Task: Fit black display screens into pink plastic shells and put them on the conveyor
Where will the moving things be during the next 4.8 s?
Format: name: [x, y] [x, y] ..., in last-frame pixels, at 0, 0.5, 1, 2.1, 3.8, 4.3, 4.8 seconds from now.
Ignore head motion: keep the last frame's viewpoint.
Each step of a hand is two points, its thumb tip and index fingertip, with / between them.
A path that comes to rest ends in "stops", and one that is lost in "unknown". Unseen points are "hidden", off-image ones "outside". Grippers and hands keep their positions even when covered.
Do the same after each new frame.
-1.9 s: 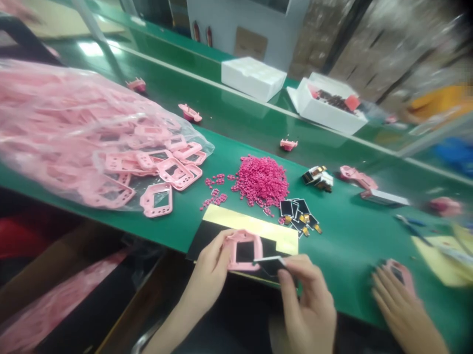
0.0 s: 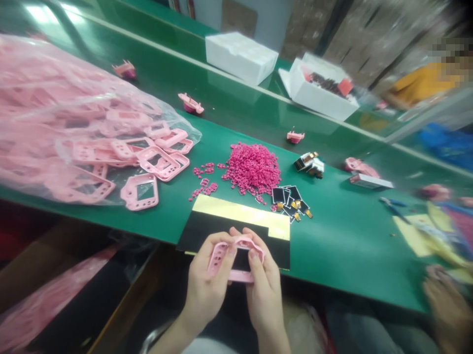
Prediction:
pink plastic shell: [235, 259] [234, 252] [235, 235] [232, 235] hidden hidden [363, 251]
black display screen: [241, 260] [238, 253] [236, 235] [234, 235] hidden hidden [363, 252]
pink plastic shell: [140, 192] [140, 192] [140, 192] [140, 192] [140, 192] [158, 202] [174, 212]
left hand: [232, 246]/[231, 246] [226, 237]/[229, 237] [227, 230]/[231, 220] [225, 223]/[228, 221] unknown
right hand: [253, 249]/[245, 231] [257, 240]/[249, 227] [281, 241]/[278, 237] [263, 200]/[258, 202] unknown

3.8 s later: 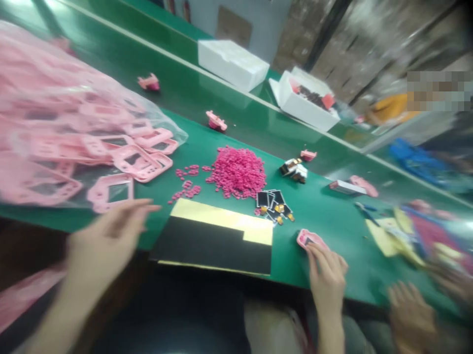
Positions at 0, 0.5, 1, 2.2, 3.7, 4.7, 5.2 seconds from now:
pink plastic shell: [112, 193] [132, 205] [151, 215] [208, 247] [217, 256] [213, 262] [215, 264]
black display screen: hidden hidden hidden [281, 221] [214, 264] [219, 263] [220, 266]

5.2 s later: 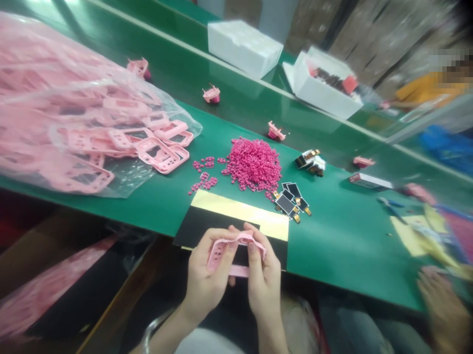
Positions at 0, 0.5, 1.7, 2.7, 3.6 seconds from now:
pink plastic shell: [236, 254] [228, 246] [237, 233] [227, 230] [238, 234]
black display screen: [241, 256] [231, 247] [237, 233] [228, 230] [237, 231]
left hand: [237, 241]/[234, 242] [223, 230]/[224, 231] [233, 218]/[236, 219] [212, 217]/[223, 213] [221, 224]/[235, 221]
right hand: [250, 241]/[242, 226] [247, 237]/[242, 223] [244, 233]/[242, 237] [262, 204]/[257, 206] [232, 248]/[219, 247]

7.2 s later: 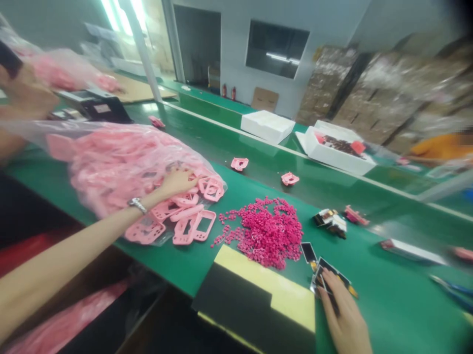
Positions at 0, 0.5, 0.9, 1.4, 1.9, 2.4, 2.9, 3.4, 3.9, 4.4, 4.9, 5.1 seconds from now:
pink plastic shell: hidden [186, 280] [186, 306] [234, 320] [246, 346] [252, 348] [246, 350] outside outside outside [243, 352] [243, 347]
black display screen: hidden hidden [293, 303] [297, 284] [291, 343] outside outside outside outside outside outside [246, 350]
right hand: [320, 295]/[321, 274] [344, 303]/[339, 283] [304, 289]/[289, 287] [303, 295]/[303, 277] [293, 348]/[294, 326] outside [266, 348]/[259, 329] [264, 344]/[255, 316] [263, 344]/[254, 313] [262, 342]/[256, 313] [252, 330]/[255, 317] [249, 324]/[253, 314]

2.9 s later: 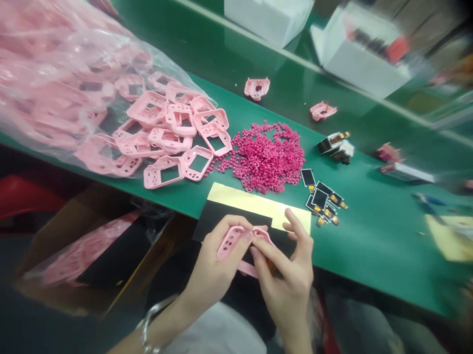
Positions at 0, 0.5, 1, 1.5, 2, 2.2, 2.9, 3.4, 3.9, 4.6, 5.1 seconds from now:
pink plastic shell: [242, 249] [242, 254] [241, 254] [239, 252] [240, 251] [239, 248] [231, 221] [244, 220] [257, 237] [251, 228] [251, 219]
black display screen: [249, 255] [253, 255] [251, 255] [243, 252] [244, 253] [241, 248] [226, 217] [246, 217] [260, 241] [257, 227] [255, 218]
small magenta button piece: hidden hidden hidden hidden hidden hidden [292, 190] [233, 228] [236, 239] [231, 221] [231, 218]
small black foam pad: hidden hidden hidden hidden hidden hidden hidden hidden hidden [279, 239] [298, 201]
left hand: [254, 233]/[251, 236] [239, 239]/[242, 242] [238, 239]/[239, 241] [243, 238]/[238, 238] [232, 236]/[239, 236] [233, 233]/[238, 232] [213, 208]/[228, 207] [224, 230]/[235, 214] [241, 234]/[249, 224] [239, 218]/[245, 204] [239, 219]/[242, 199]
right hand: [261, 246]/[255, 234] [260, 244]/[251, 226] [259, 245]/[249, 223] [258, 243]/[251, 224] [248, 236]/[251, 226] [244, 232]/[249, 224] [291, 194]/[290, 193] [240, 237]/[232, 242] [251, 242]/[258, 248] [272, 229]/[271, 215] [282, 230]/[294, 209]

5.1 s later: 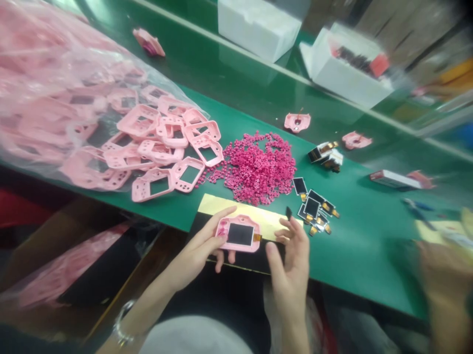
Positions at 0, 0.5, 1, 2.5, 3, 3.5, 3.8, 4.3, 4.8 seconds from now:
pink plastic shell: [238, 234] [244, 239] [231, 254] [245, 251] [324, 254] [377, 256] [377, 256] [377, 256] hidden
black display screen: [240, 234] [246, 237] [234, 253] [247, 251] [321, 254] [377, 256] [377, 256] hidden hidden
pink plastic shell: [153, 185] [153, 185] [153, 185] [153, 185] [147, 189] [140, 195] [203, 218] [238, 243] [241, 254]
black display screen: hidden hidden hidden hidden hidden [304, 212] [314, 220] [283, 235] [252, 252]
small magenta button piece: [222, 231] [222, 242] [224, 240] [233, 239] hidden hidden hidden hidden hidden
left hand: [229, 232]/[234, 210] [227, 241]/[231, 223] [233, 233]/[243, 225] [234, 237]/[241, 220] unknown
right hand: [272, 243]/[285, 220] [251, 245]/[288, 219] [249, 252]/[246, 260] [256, 249]/[262, 228] unknown

